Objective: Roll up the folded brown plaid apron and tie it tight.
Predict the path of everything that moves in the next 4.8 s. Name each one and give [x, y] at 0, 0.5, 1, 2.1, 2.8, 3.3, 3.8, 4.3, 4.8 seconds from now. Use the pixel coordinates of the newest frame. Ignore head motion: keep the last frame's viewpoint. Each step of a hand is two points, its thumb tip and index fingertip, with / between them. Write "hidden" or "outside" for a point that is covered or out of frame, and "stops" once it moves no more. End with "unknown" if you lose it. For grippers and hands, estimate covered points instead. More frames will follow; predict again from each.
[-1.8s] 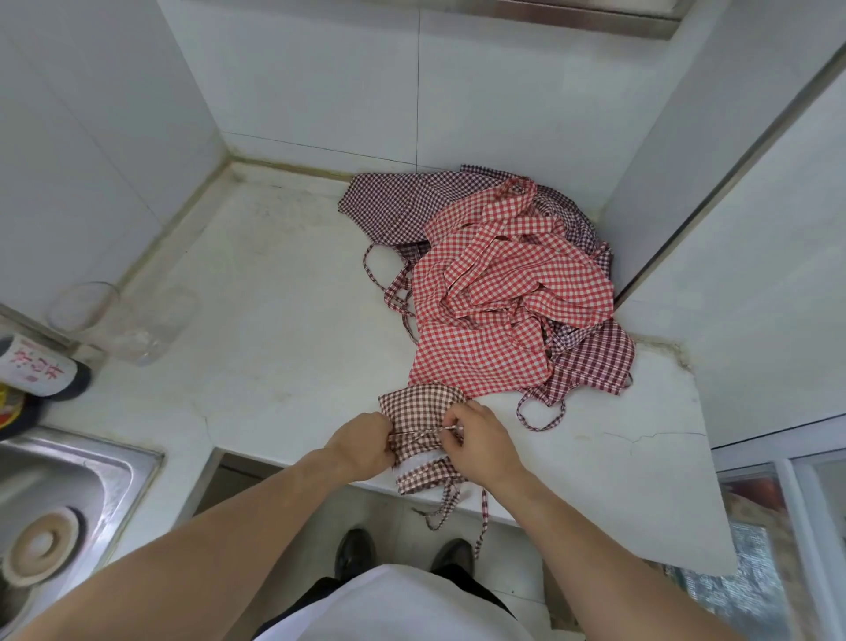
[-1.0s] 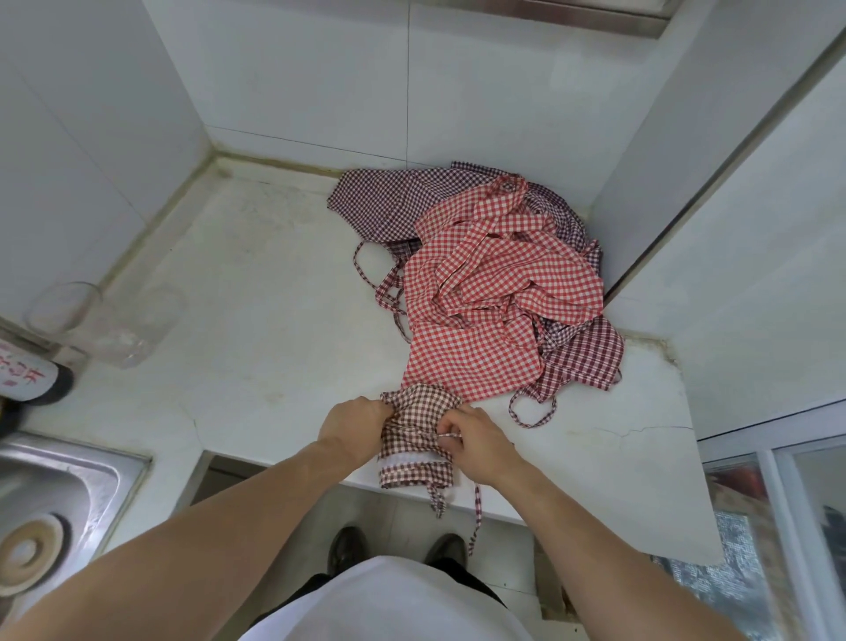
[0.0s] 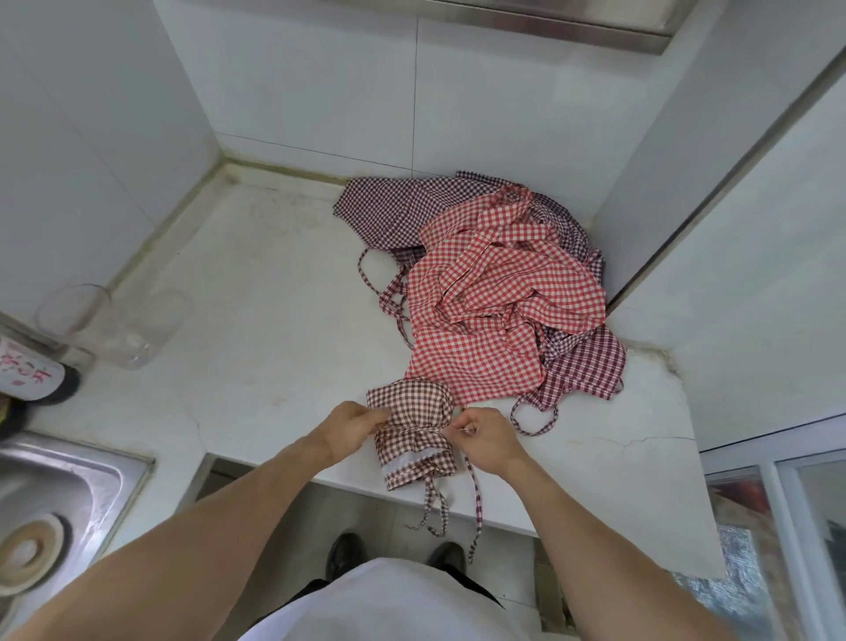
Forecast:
brown plaid apron: [414, 431] [425, 435] [424, 447] [422, 451] [422, 449] [428, 453] [428, 449] [426, 443] [428, 451]
left hand: [385, 416]/[367, 439] [420, 401]/[420, 424] [427, 416]/[413, 435] [428, 433]/[421, 424] [422, 431]/[416, 447] [432, 443]/[426, 438] [425, 442]/[422, 440] [427, 440]/[414, 446] [428, 430]/[416, 447]
right hand: [443, 429]/[449, 432] [450, 435]/[459, 435] [450, 397]/[451, 416] [423, 439]/[422, 444] [430, 414]/[443, 437] [427, 413]/[427, 426] [433, 438]/[437, 428] [437, 440]/[437, 435] [446, 436]/[450, 444]

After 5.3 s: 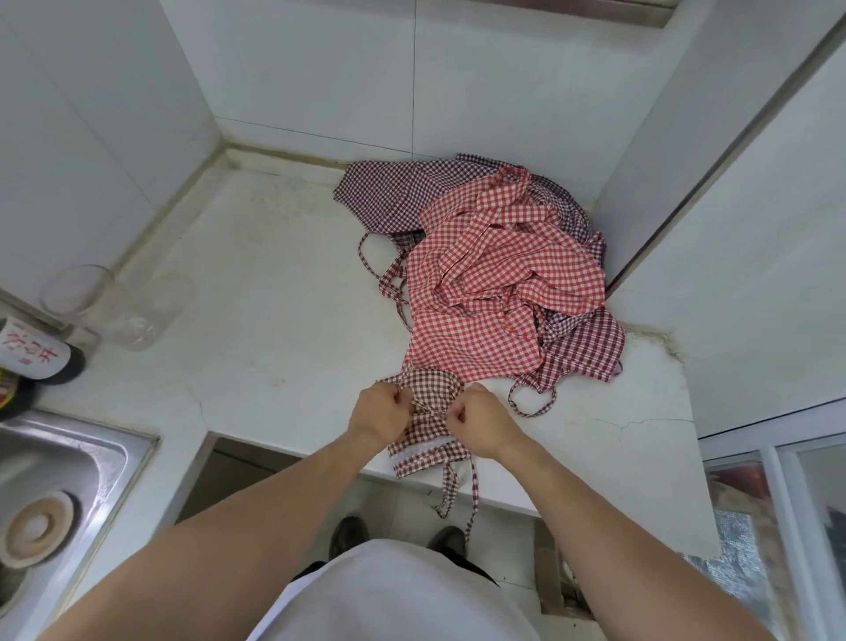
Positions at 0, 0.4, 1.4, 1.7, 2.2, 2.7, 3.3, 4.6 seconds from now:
brown plaid apron: [427, 422] [423, 420] [421, 413] [423, 413] [420, 414] [422, 412] [420, 407] [396, 342]
left hand: [406, 388]/[401, 411] [392, 392]/[402, 414] [413, 399]/[404, 402] [416, 403]/[412, 405] [415, 382]/[406, 402] [405, 379]/[400, 397] [400, 364]/[392, 390] [387, 333]/[406, 333]
right hand: [450, 417]/[457, 429] [447, 431]/[453, 429] [434, 419]/[440, 418] [436, 421]/[440, 417] [432, 416]/[442, 420] [435, 425]/[448, 442] [439, 411]/[449, 430] [424, 374]/[434, 378]

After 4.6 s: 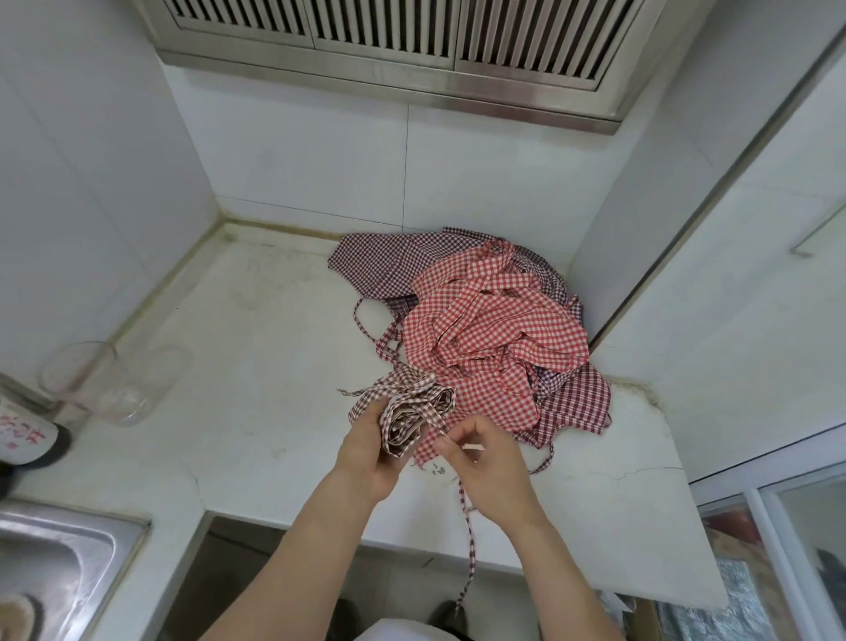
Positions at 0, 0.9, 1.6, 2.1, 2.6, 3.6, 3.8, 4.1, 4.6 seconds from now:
brown plaid apron: [407, 407] [413, 406] [422, 450] [412, 434] [443, 458] [442, 469] [435, 482] [421, 482] [426, 485]
left hand: [396, 398]/[414, 396] [412, 394]/[436, 415] [399, 417]/[400, 448] [385, 416]/[369, 445] [403, 435]/[394, 451] [447, 453]/[426, 458] [460, 465]/[419, 474] [425, 446]/[411, 464] [419, 465]/[428, 460]
right hand: [437, 438]/[447, 441] [447, 437]/[454, 441] [485, 438]/[457, 412] [453, 485]/[437, 404] [448, 457]/[457, 458] [442, 449]/[454, 471] [444, 432]/[443, 457] [435, 431]/[428, 454] [448, 453]/[441, 448]

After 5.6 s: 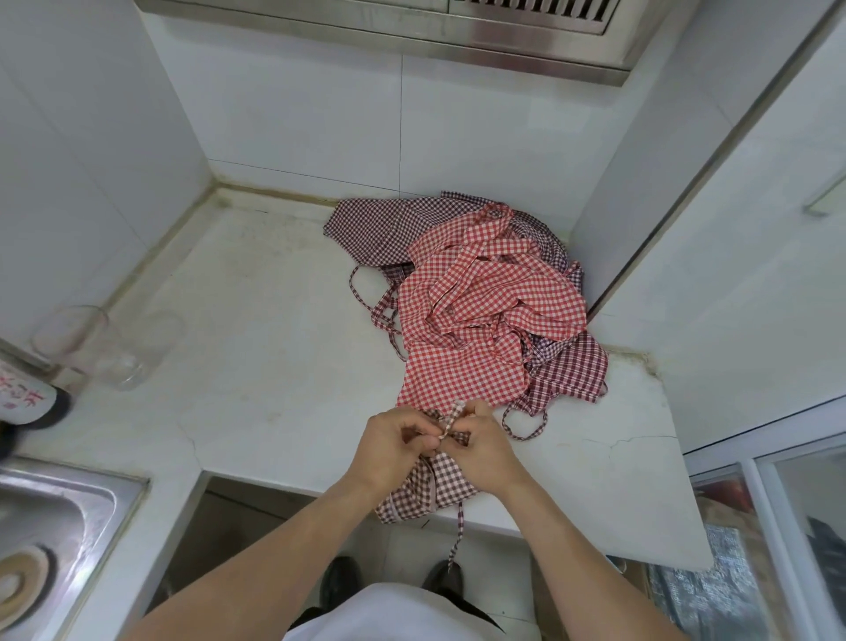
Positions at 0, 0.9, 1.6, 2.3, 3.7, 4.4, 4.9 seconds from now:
brown plaid apron: [428, 476] [436, 488] [436, 498] [430, 489] [429, 474] [427, 470] [427, 483]
left hand: [436, 440]/[440, 434] [446, 484]/[439, 460] [438, 485]/[438, 474] [439, 456]/[436, 474] [388, 468]/[394, 472] [393, 455]/[399, 451] [428, 448]/[433, 447]
right hand: [435, 437]/[441, 450] [452, 454]/[465, 482] [452, 463]/[468, 492] [440, 496]/[449, 476] [467, 445]/[461, 452] [456, 418]/[451, 434] [429, 470]/[425, 462]

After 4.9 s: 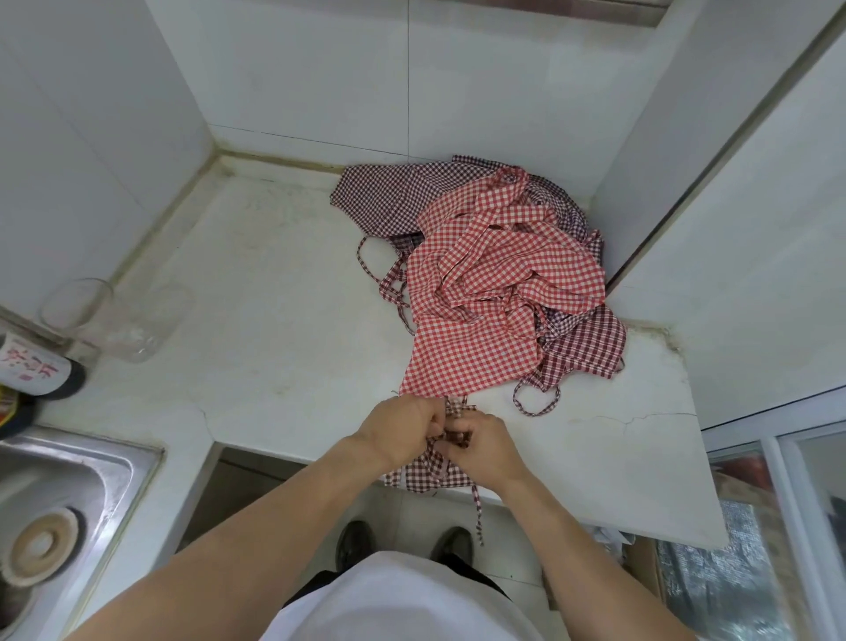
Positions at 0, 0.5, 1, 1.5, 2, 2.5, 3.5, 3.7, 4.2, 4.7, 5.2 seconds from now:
left hand: [435, 423]/[440, 422] [452, 445]/[447, 431] [427, 434]/[428, 430] [420, 447]/[435, 438] [440, 436]/[431, 437] [446, 440]/[448, 424] [440, 425]/[433, 437] [444, 426]/[438, 440] [451, 447]/[438, 454] [439, 425]/[436, 424] [442, 427]/[442, 427]
right hand: [437, 445]/[432, 437] [439, 445]/[436, 437] [459, 441]/[457, 429] [455, 424]/[458, 396] [443, 432]/[452, 426] [449, 445]/[443, 433] [455, 423]/[451, 435] [438, 441]/[435, 444] [444, 430]/[445, 430] [448, 418]/[444, 426] [446, 418]/[444, 419]

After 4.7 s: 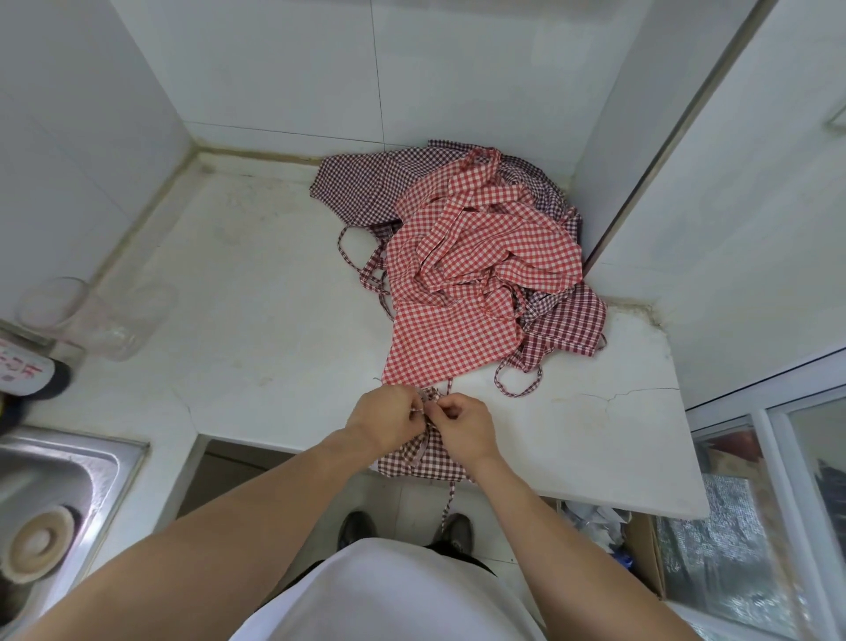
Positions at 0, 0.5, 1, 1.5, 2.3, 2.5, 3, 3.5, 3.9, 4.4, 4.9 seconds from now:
brown plaid apron: [424, 445] [424, 445] [406, 447] [404, 445] [398, 445] [398, 445] [394, 447] [389, 449] [387, 450] [381, 443] [381, 439]
left hand: [418, 408]/[416, 407] [421, 410]/[421, 410] [417, 418]/[417, 424] [414, 418]/[415, 426] [406, 420]/[388, 417] [407, 419]/[390, 415] [405, 405]/[393, 429] [409, 416]/[390, 425] [394, 416]/[392, 421] [381, 400]/[383, 418] [373, 393]/[376, 417]
right hand: [427, 401]/[423, 409] [426, 401]/[425, 402] [415, 427]/[413, 422] [415, 422]/[410, 418] [410, 423]/[412, 417] [412, 424]/[411, 424] [408, 440]/[415, 447] [400, 445]/[405, 444] [396, 448]/[401, 445] [391, 431]/[396, 423] [384, 428]/[395, 416]

